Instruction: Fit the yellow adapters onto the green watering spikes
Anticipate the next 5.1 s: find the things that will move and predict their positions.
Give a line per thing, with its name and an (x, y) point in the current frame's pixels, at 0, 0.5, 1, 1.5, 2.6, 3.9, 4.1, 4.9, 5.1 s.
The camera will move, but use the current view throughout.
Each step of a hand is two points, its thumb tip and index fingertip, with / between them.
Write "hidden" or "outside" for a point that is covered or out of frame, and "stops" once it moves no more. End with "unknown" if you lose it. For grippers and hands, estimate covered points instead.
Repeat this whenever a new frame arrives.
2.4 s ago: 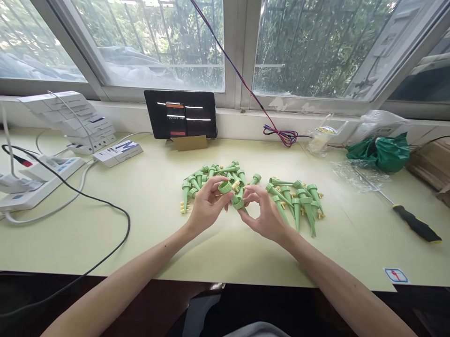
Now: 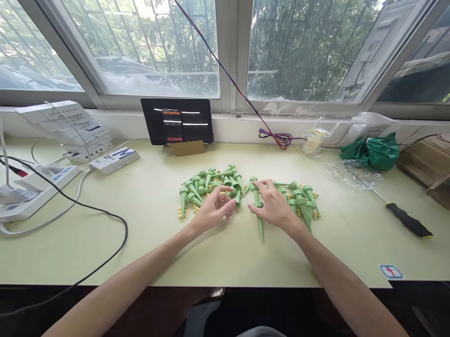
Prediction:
green watering spike with yellow adapter: (259, 212) (262, 208) (266, 207) hidden (268, 211) stops
green watering spike: (236, 192) (236, 193) (236, 193) (237, 196) (236, 206) hidden hidden hidden hidden
green watering spike: hidden hidden hidden hidden hidden (213, 184) (212, 185) (215, 194) (215, 195)
left hand: (237, 201)/(234, 193) (238, 203)/(236, 198) (238, 203)/(236, 200) (230, 196)/(229, 196) (226, 193)/(224, 195) (222, 189)/(217, 188) (221, 186)/(215, 177) (220, 183)/(221, 179) (218, 183)/(222, 180)
right hand: (251, 204)/(251, 184) (255, 201)/(255, 183) (261, 201)/(257, 186) (247, 201)/(242, 196) (235, 213)/(232, 214) (236, 209)/(231, 204) (234, 208)/(230, 204) stops

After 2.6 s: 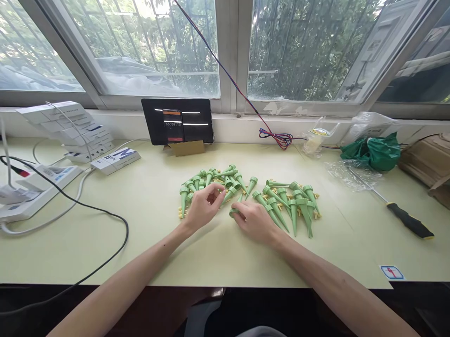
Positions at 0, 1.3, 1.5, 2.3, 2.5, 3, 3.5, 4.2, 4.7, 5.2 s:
green watering spike: hidden (213, 184) (212, 186) (215, 194) (215, 195) (216, 197) (216, 197) (219, 201) stops
small yellow adapter: hidden hidden hidden hidden hidden (230, 211) (229, 204) (229, 198) stops
left hand: (226, 193)/(225, 195) (223, 189)/(218, 188) (221, 187)/(215, 177) (220, 184)/(221, 179) (218, 183)/(222, 180) (217, 183)/(224, 180) (216, 183)/(222, 183) (222, 187)/(229, 191) stops
right hand: (235, 213)/(232, 214) (236, 209)/(232, 204) (235, 208)/(230, 204) (233, 206)/(228, 203) (234, 205)/(228, 204) (232, 210)/(234, 212) (231, 204)/(232, 209) (234, 201)/(231, 205) (233, 201)/(228, 199) (235, 200)/(229, 199)

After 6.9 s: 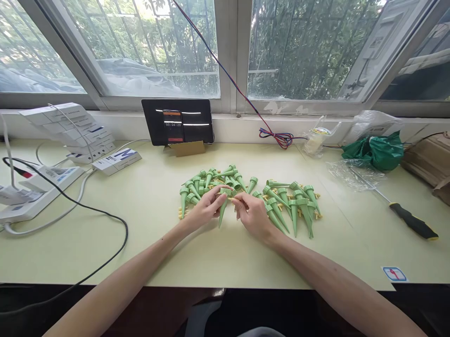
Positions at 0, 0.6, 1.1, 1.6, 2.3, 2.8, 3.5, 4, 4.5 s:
green watering spike: (224, 205) (224, 205) (224, 205) (225, 205) (225, 205) (225, 205) (224, 205) (224, 203) (214, 205)
left hand: (228, 194)/(233, 192) (229, 194)/(233, 191) (229, 195)/(233, 193) (229, 196)/(233, 193) (228, 196)/(233, 192) (228, 197)/(232, 191) (228, 198)/(232, 191) (225, 192)/(232, 187) (218, 194)/(230, 191)

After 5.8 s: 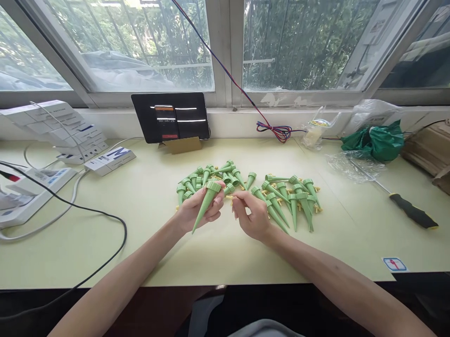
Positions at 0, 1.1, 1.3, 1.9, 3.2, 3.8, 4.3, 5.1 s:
green watering spike: (207, 202) (224, 199) (226, 200) (214, 196) (224, 196) (220, 198) (229, 210) (232, 215)
left hand: (209, 188)/(222, 188) (225, 209)/(224, 193) (225, 208)/(230, 196) (212, 183)/(222, 178) (224, 198)/(228, 186) (221, 186)/(221, 182) (231, 200)/(231, 197) (232, 202)/(231, 202)

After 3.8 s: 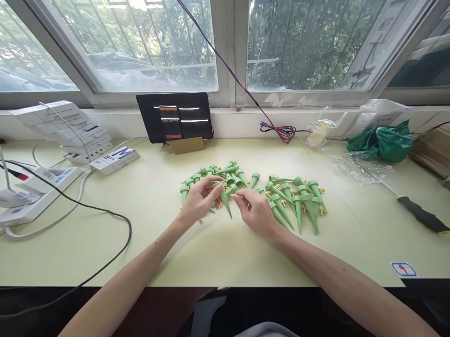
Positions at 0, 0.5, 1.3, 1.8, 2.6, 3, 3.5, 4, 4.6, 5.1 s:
green watering spike: (224, 198) (232, 211) (235, 216) (235, 215) (238, 197) (241, 195) (239, 194) (237, 198) (238, 192) (244, 197)
green watering spike: hidden hidden hidden hidden hidden hidden (225, 180) (224, 183) (218, 181) (215, 182)
left hand: (225, 186)/(225, 183) (235, 200)/(234, 197) (235, 202)/(234, 203) (224, 189)/(226, 192) (226, 196)/(225, 195) (226, 196)/(228, 192) (224, 188)/(222, 184) (225, 187)/(223, 183) (220, 184)/(215, 165) (219, 182)/(214, 166)
right hand: (236, 197)/(234, 201) (240, 194)/(237, 197) (241, 202)/(243, 203) (232, 201)/(236, 200) (242, 200)/(236, 194) (246, 198)/(239, 192) (242, 197)/(238, 191) (238, 200)/(234, 191) (238, 197)/(233, 192) (229, 212)/(213, 208)

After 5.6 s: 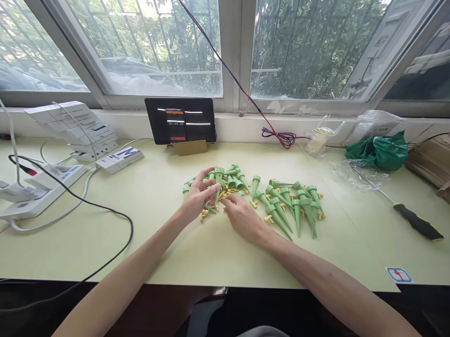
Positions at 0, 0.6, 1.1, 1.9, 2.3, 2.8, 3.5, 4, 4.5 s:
green watering spike: (219, 183) (220, 186) (221, 187) (227, 196) (228, 196) stops
small yellow adapter: (224, 199) (224, 200) (227, 207) (236, 194) stops
left hand: (221, 185)/(218, 169) (224, 186)/(220, 173) (225, 187)/(221, 174) (232, 197)/(230, 184) (233, 198)/(231, 185) (232, 198)/(233, 183) (233, 198)/(234, 183) stops
right hand: (230, 208)/(220, 209) (235, 209)/(222, 210) (233, 211)/(227, 216) (240, 193)/(235, 194) (239, 194)/(233, 195) (237, 195)/(234, 196) (239, 195)/(234, 196) (238, 196)/(237, 203) (239, 196)/(238, 203)

